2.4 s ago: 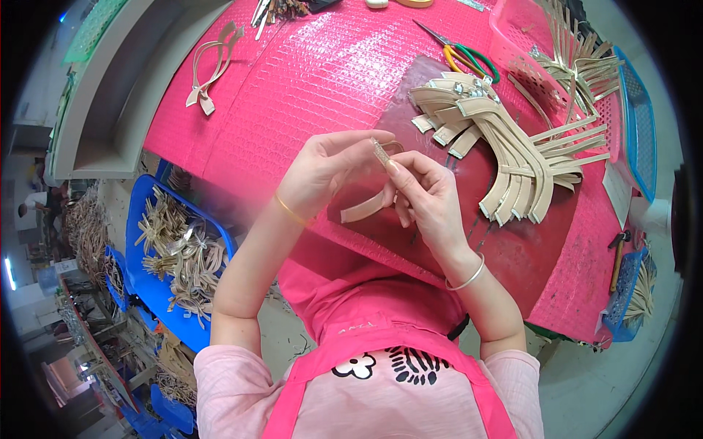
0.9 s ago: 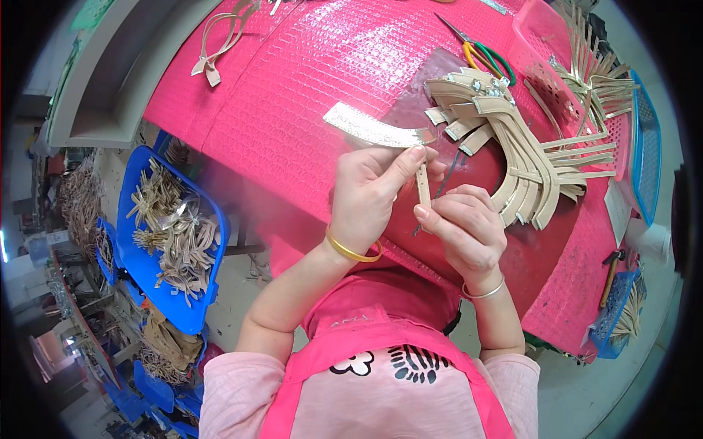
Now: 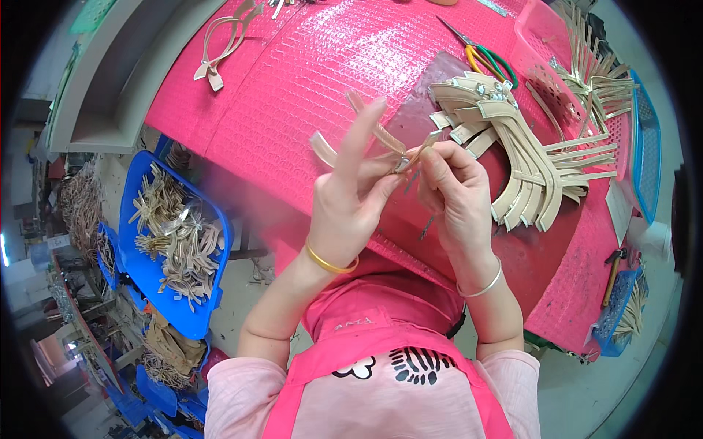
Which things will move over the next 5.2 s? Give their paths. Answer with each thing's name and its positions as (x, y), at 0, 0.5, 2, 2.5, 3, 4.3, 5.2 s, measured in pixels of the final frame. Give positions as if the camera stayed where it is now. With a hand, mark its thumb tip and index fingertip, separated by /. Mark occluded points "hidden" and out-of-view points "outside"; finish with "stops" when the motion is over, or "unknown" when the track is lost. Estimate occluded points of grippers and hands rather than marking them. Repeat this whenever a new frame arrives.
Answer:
beige sandal strap with buckle: (390, 148) (371, 162) (239, 41) stops
beige sandal strap with buckle: hidden hidden (540, 157) (555, 171) (409, 214) (432, 244) (431, 231)
left hand: (398, 170)/(382, 120) (399, 175)/(400, 163) (516, 109)/(519, 96) (526, 107)/(522, 103) (383, 127)/(384, 128) (439, 165)/(439, 178) (428, 194)/(436, 182)
right hand: (428, 156)/(422, 157) (421, 168)/(426, 184) (567, 182)/(563, 166) (556, 219)/(561, 202) (460, 300)/(457, 282) (451, 210)/(445, 213) (436, 192)/(416, 200)

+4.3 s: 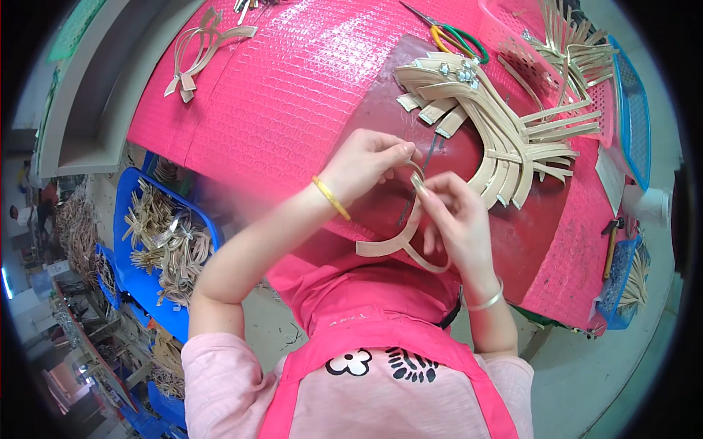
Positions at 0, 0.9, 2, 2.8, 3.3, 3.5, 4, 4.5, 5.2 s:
beige sandal strap with buckle: (411, 228) (410, 216) (412, 195) (398, 196) (408, 198) (397, 190) (368, 194) (347, 188) (348, 135)
left hand: (410, 147)/(413, 161) (398, 176)/(407, 164) (411, 194)/(425, 198) (384, 190)/(407, 192) (394, 213)/(413, 208) (389, 209)/(398, 199) (364, 201)/(360, 172) (363, 198)/(361, 186) (281, 96)/(274, 87)
right hand: (426, 191)/(421, 195) (407, 174)/(389, 184) (418, 238)/(416, 232) (407, 244)/(406, 230) (415, 181)/(421, 182) (425, 182)/(425, 182) (388, 199)/(402, 208) (383, 186)/(381, 199) (331, 74)/(339, 61)

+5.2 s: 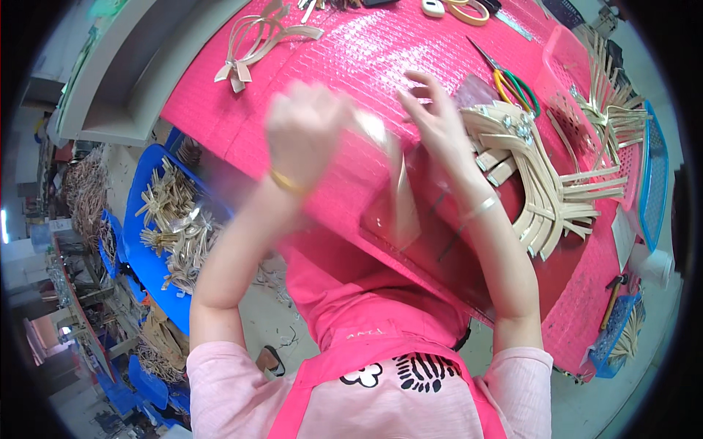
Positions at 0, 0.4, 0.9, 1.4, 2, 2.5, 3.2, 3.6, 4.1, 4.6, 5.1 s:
beige sandal strap with buckle: (390, 159) (275, 32) (257, 40) stops
beige sandal strap with buckle: hidden hidden (547, 187) (438, 230) (447, 232) (438, 249) (416, 237) (412, 235) (405, 235) (410, 233) (436, 220)
left hand: (341, 114)/(335, 102) (293, 25)/(287, 9) (522, 148)/(529, 141) (399, 158)/(397, 146) (417, 159)/(418, 162) (432, 175)/(437, 186) (430, 192)/(444, 178) (425, 196)/(436, 176) (415, 190)/(420, 160) (420, 195)/(417, 145) (390, 180)/(384, 139)
right hand: (396, 102)/(403, 89) (524, 213)/(522, 197) (568, 223)/(569, 209) (529, 333)/(520, 328) (491, 211)/(472, 206) (468, 216)/(457, 231) (446, 208)/(429, 212) (441, 213)/(423, 215) (431, 208)/(415, 212) (433, 199)/(417, 205) (451, 199)/(433, 194)

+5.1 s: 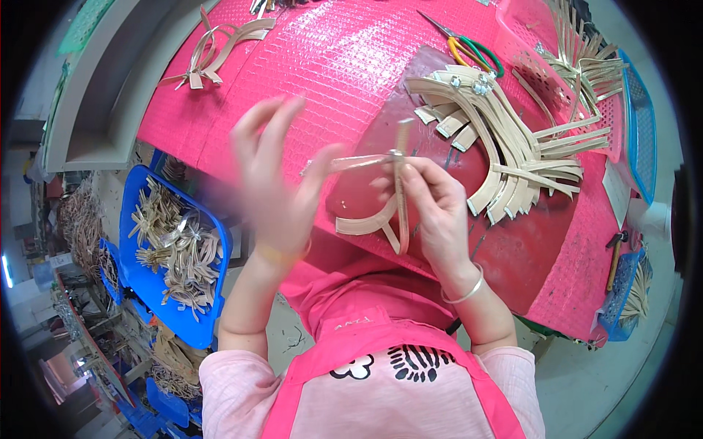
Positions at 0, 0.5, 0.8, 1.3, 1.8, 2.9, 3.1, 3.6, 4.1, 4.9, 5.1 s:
beige sandal strap with buckle: (395, 192) (409, 204) (420, 205) (403, 201) (392, 185) (381, 174) (382, 168) (383, 179) (361, 170) (330, 163) (326, 159)
left hand: (334, 157)/(321, 117) (418, 266)/(398, 257) (388, 251)/(374, 219) (412, 199)/(427, 193) (408, 191)/(427, 187) (403, 201)/(409, 194) (383, 188)/(390, 171) (377, 184)/(376, 173) (385, 186)/(385, 176) (306, 130)/(325, 106) (299, 122)/(299, 111)
right hand: (407, 168)/(389, 167) (421, 190)/(411, 187) (432, 189)/(423, 192) (432, 197)/(427, 179) (426, 258)/(423, 255) (435, 182)/(432, 174) (425, 194)/(417, 178) (414, 173)/(403, 168) (395, 166)/(398, 175) (337, 67)/(334, 70) (372, 88)/(368, 91)

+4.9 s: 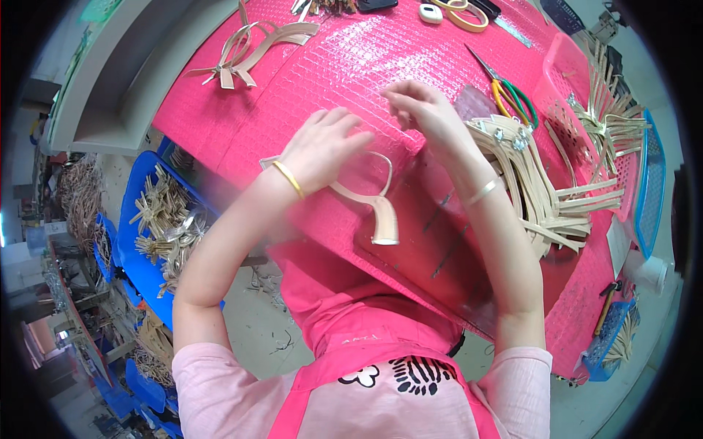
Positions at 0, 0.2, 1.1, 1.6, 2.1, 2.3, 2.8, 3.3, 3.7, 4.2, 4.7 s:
beige sandal strap with buckle: (368, 195) (362, 188) (289, 54) stops
beige sandal strap with buckle: hidden hidden (498, 218) (444, 247) (424, 267) (418, 263) (405, 259) (401, 248) (415, 239) (447, 230) (455, 217)
left hand: (345, 155)/(370, 134) (337, 142)/(339, 131) (494, 180)/(498, 175) (403, 193)/(402, 188) (395, 195)/(406, 179) (402, 187)/(404, 177) (391, 179)/(400, 182) (398, 198)/(406, 186) (412, 203)/(421, 191) (444, 232)/(453, 225) (462, 218)/(471, 224)
right hand: (390, 98)/(385, 99) (424, 129)/(418, 131) (552, 243)/(561, 232) (544, 342)/(538, 339) (500, 276)/(484, 270) (431, 227)/(413, 218) (405, 214)/(397, 216) (405, 211)/(397, 208) (419, 214)/(404, 217) (476, 240)/(482, 210) (460, 273)/(464, 271)

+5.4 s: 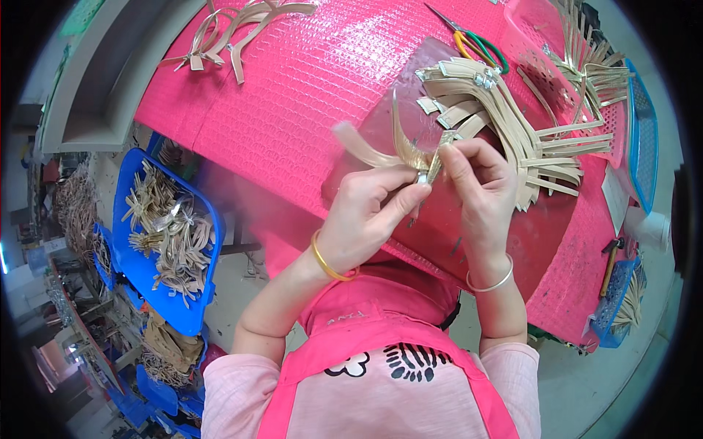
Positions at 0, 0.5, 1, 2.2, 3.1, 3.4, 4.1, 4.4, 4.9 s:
beige sandal strap with buckle: (253, 32) (253, 32) (253, 32) (248, 32) (217, 40) stops
beige sandal strap with buckle: (412, 162) (399, 155) (373, 160) (230, 18) (217, 30) stops
beige sandal strap with buckle: hidden hidden hidden hidden (519, 151) (518, 157) (415, 215) (408, 218) (392, 215)
left hand: (425, 187)/(426, 197) (384, 163)/(380, 129) (389, 171)/(387, 158) (229, 31)/(221, 28) (347, 24)/outside (483, 98)/(479, 88) (388, 141)/(387, 134) (388, 140)/(396, 143) (393, 157)/(404, 148)
right hand: (447, 150)/(443, 154) (436, 165)/(424, 161) (413, 165)/(419, 182) (424, 131)/(417, 131) (548, 176)/(549, 161) (551, 184)/(554, 174) (447, 208)/(429, 198) (416, 192)/(400, 198) (400, 169)/(386, 172)

